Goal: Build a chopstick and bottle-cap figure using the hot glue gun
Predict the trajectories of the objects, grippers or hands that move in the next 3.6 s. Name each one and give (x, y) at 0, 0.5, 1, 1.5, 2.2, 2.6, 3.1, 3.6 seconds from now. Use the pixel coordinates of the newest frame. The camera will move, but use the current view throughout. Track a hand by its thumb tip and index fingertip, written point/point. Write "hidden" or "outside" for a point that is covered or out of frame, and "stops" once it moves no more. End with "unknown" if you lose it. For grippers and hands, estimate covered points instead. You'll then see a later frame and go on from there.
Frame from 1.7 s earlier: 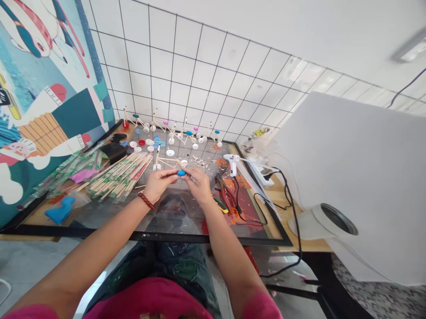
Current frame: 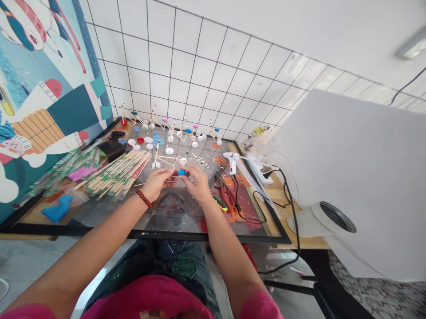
left hand: (178, 168)/(176, 173) (180, 171)/(177, 174) (182, 173)/(178, 175) (180, 172)/(176, 173) (180, 173)/(176, 174) (184, 176)/(179, 177) (184, 177)/(179, 178) (175, 169)/(175, 174)

